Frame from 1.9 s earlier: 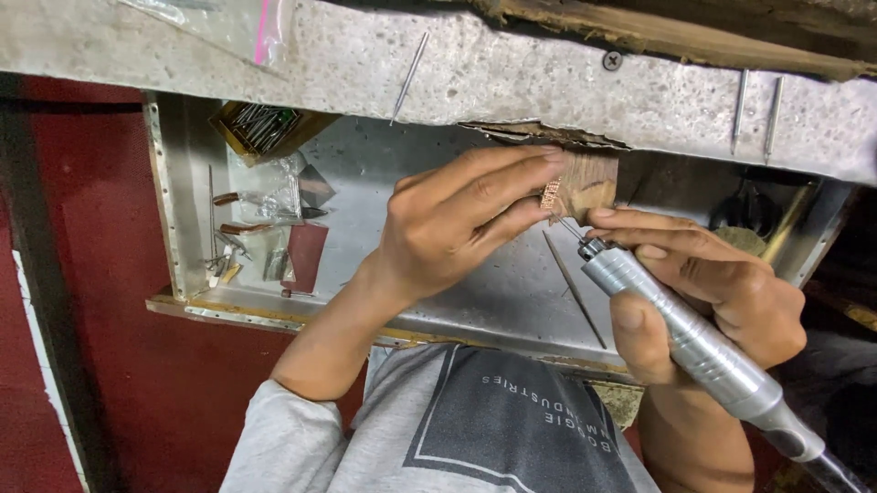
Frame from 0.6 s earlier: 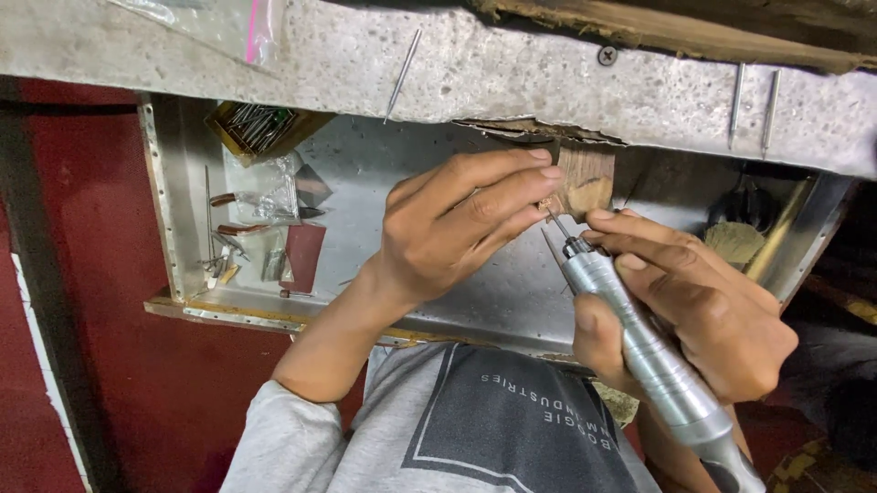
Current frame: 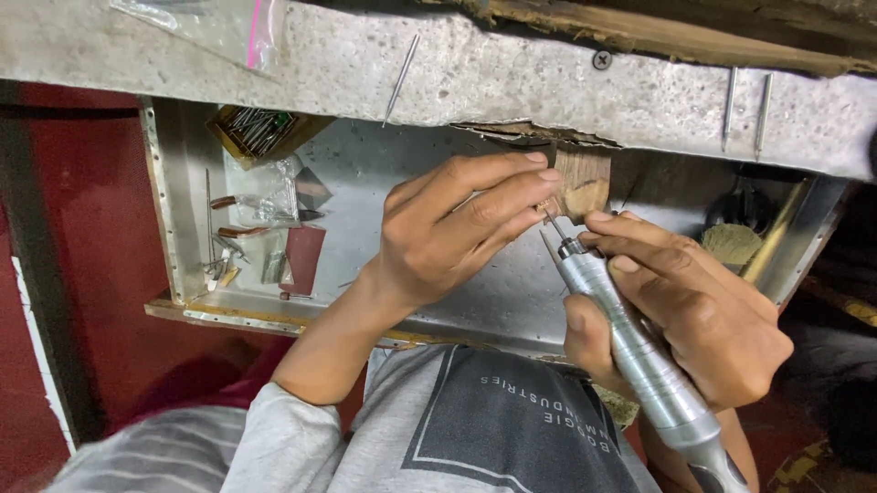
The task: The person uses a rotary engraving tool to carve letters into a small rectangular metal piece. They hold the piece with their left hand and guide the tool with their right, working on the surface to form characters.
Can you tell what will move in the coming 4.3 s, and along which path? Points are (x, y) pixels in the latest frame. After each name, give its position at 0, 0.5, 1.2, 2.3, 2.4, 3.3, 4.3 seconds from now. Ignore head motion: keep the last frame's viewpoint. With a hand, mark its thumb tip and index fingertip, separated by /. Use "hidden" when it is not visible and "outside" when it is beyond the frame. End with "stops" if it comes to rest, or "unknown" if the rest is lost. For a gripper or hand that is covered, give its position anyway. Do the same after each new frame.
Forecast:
silver rotary engraving tool: (636, 349) (647, 346) (651, 347) (657, 345) (645, 348) (702, 377) (741, 368)
small copper-colored lettered metal piece: (544, 207) (547, 206) (546, 207) (546, 205) (546, 205) (539, 219) (592, 344)
left hand: (546, 202)/(551, 177) (548, 200)/(553, 179) (550, 197)/(548, 178) (545, 193)/(544, 173) (547, 196)/(542, 172) (544, 244)/(529, 198) (610, 373)/(587, 332)
right hand: (567, 298)/(617, 280) (571, 282)/(617, 276) (586, 283)/(625, 283) (595, 288)/(633, 283) (581, 288)/(634, 286) (660, 343)/(691, 306) (630, 348)/(709, 309)

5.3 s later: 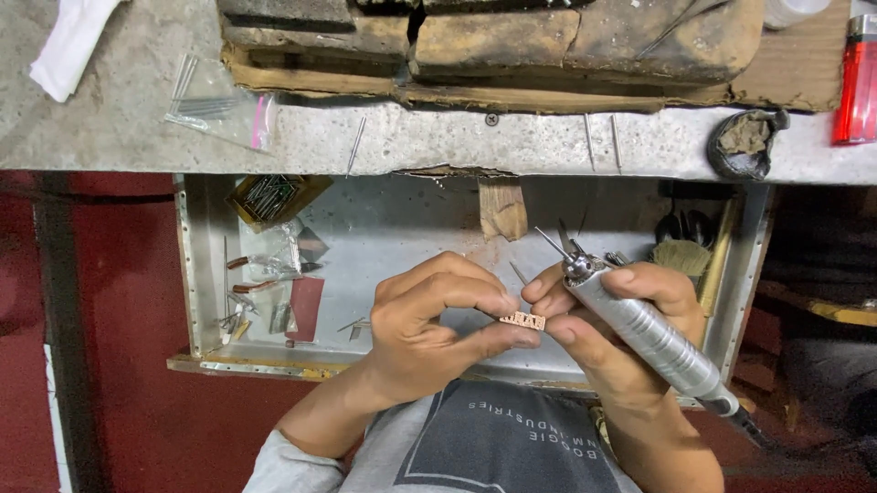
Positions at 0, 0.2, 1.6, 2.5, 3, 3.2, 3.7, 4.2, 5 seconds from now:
silver rotary engraving tool: (643, 333) (642, 329) (631, 326) (581, 319) (563, 307) (561, 306) (562, 305) (558, 318) (557, 314)
small copper-colored lettered metal piece: (523, 320) (524, 321) (521, 322) (477, 232) (477, 226) stops
left hand: (536, 345)/(510, 300) (536, 345)/(507, 304) (535, 345)/(506, 309) (482, 249)/(472, 229) (483, 240)/(469, 221) (485, 239)/(473, 222) (484, 239)/(471, 224) (483, 233)/(474, 227) (482, 232)/(472, 229)
right hand: (560, 330)/(615, 281) (559, 330)/(613, 280) (556, 323)/(602, 275) (528, 290)/(560, 270) (505, 276)/(543, 263) (502, 278)/(541, 260) (505, 279)/(536, 257) (496, 282)/(535, 268) (494, 280)/(534, 257)

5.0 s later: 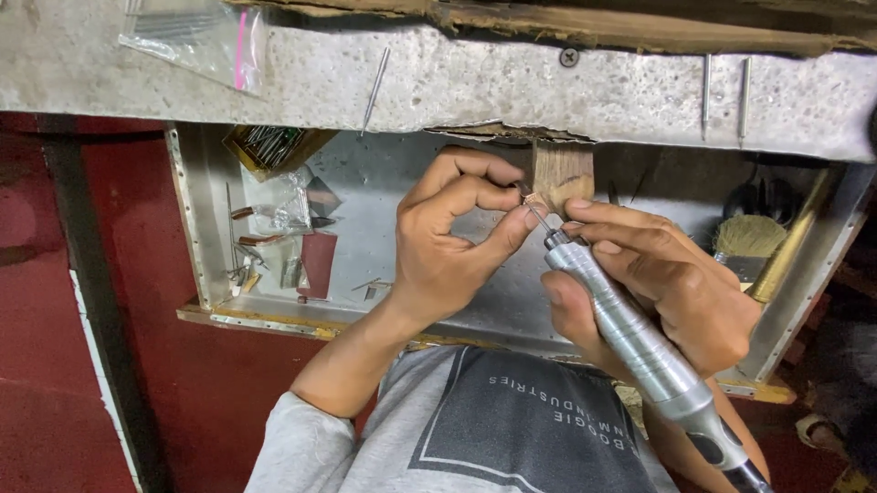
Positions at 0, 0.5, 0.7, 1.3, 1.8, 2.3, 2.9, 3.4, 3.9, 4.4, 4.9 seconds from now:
silver rotary engraving tool: (628, 330) (632, 327) (634, 327) (635, 325) (618, 332) (623, 332) (612, 336) (608, 336) (639, 325) (610, 339) (632, 325)
right hand: (545, 276)/(604, 254) (539, 274)/(606, 260) (527, 269)/(600, 264) (534, 269)/(604, 262) (536, 275)/(606, 271) (554, 269)/(601, 274) (539, 279)/(597, 266) (539, 274)/(592, 267) (548, 266)/(605, 267) (537, 282)/(589, 266) (555, 272)/(609, 278)

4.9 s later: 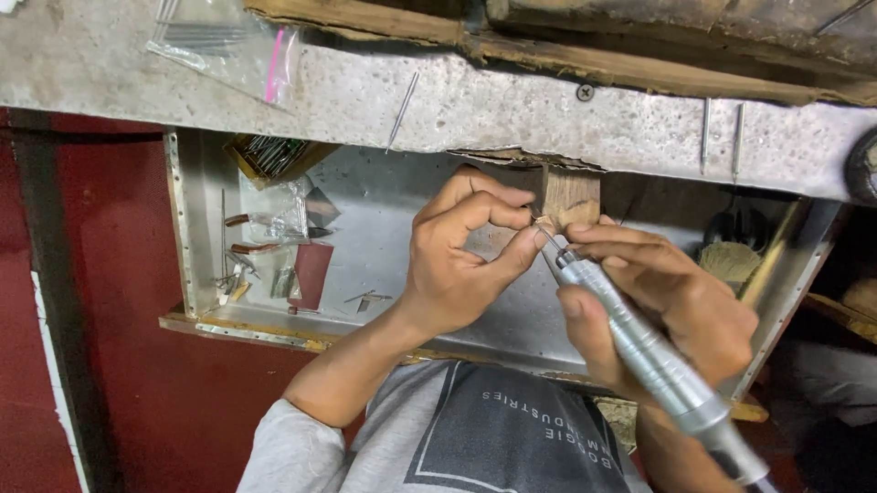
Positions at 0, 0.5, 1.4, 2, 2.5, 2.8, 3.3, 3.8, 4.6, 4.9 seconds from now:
right hand: (567, 289)/(616, 297) (556, 286)/(603, 282) (556, 288)/(606, 284) (570, 285)/(614, 297) (554, 289)/(616, 288) (555, 288)/(609, 278) (580, 292)/(631, 292) (569, 291)/(618, 269) stops

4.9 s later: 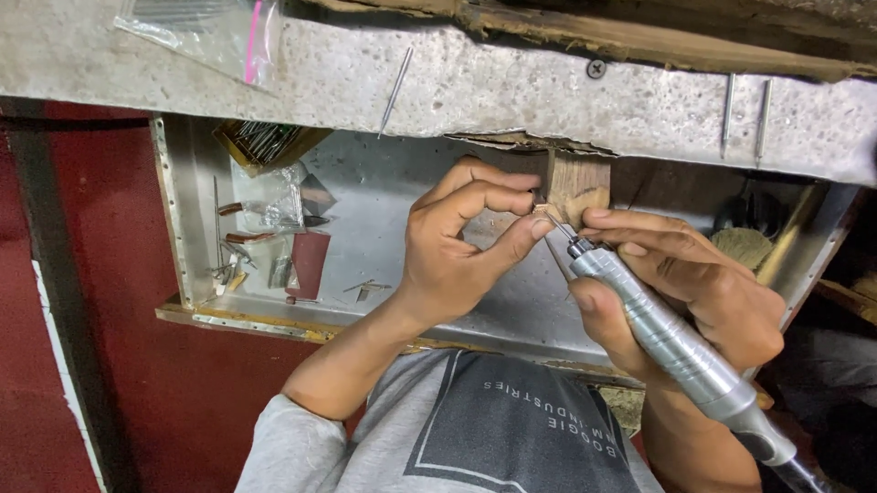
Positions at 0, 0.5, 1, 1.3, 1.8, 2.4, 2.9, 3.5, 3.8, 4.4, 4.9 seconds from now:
silver rotary engraving tool: (662, 333) (666, 331) (661, 337) (658, 342) (647, 347) (661, 346) (652, 348) (662, 344) (671, 337) (659, 345) (661, 342)
right hand: (572, 281)/(624, 265) (579, 280)/(629, 259) (570, 286)/(632, 271) (566, 285)/(633, 282) (557, 276)/(619, 276) (561, 277)/(633, 287) (559, 286)/(626, 284) (559, 282)/(625, 291) (568, 288)/(637, 276) (556, 293)/(622, 289) (568, 299)/(632, 299)

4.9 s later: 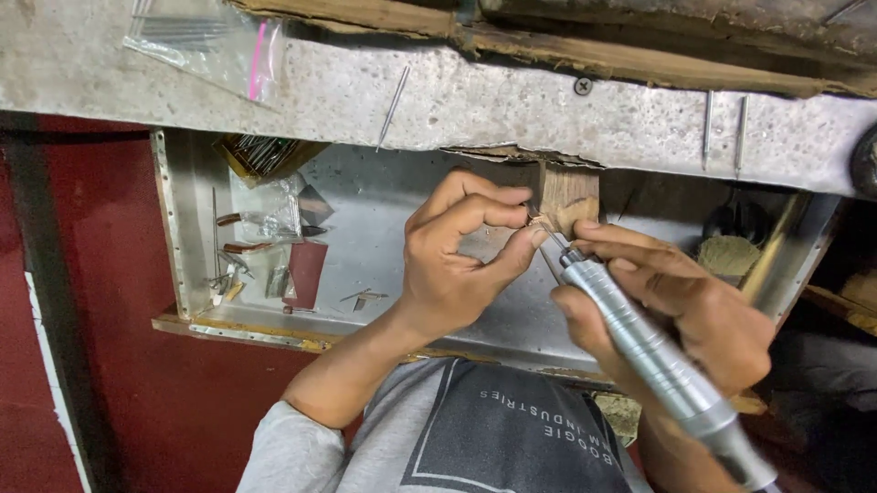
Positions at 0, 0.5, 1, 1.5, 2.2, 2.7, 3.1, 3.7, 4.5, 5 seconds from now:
silver rotary engraving tool: (647, 346) (663, 343) (651, 347) (651, 348) (630, 356) (659, 338) (634, 355) (646, 346) (655, 348) (651, 340)
right hand: (557, 306)/(619, 306) (551, 293)/(612, 279) (555, 304)/(621, 287) (566, 301)/(620, 284) (542, 292)/(591, 277) (561, 293)/(624, 274) (547, 292)/(601, 284) (557, 298)/(620, 290) (568, 294)/(624, 289) (564, 294)/(622, 279)

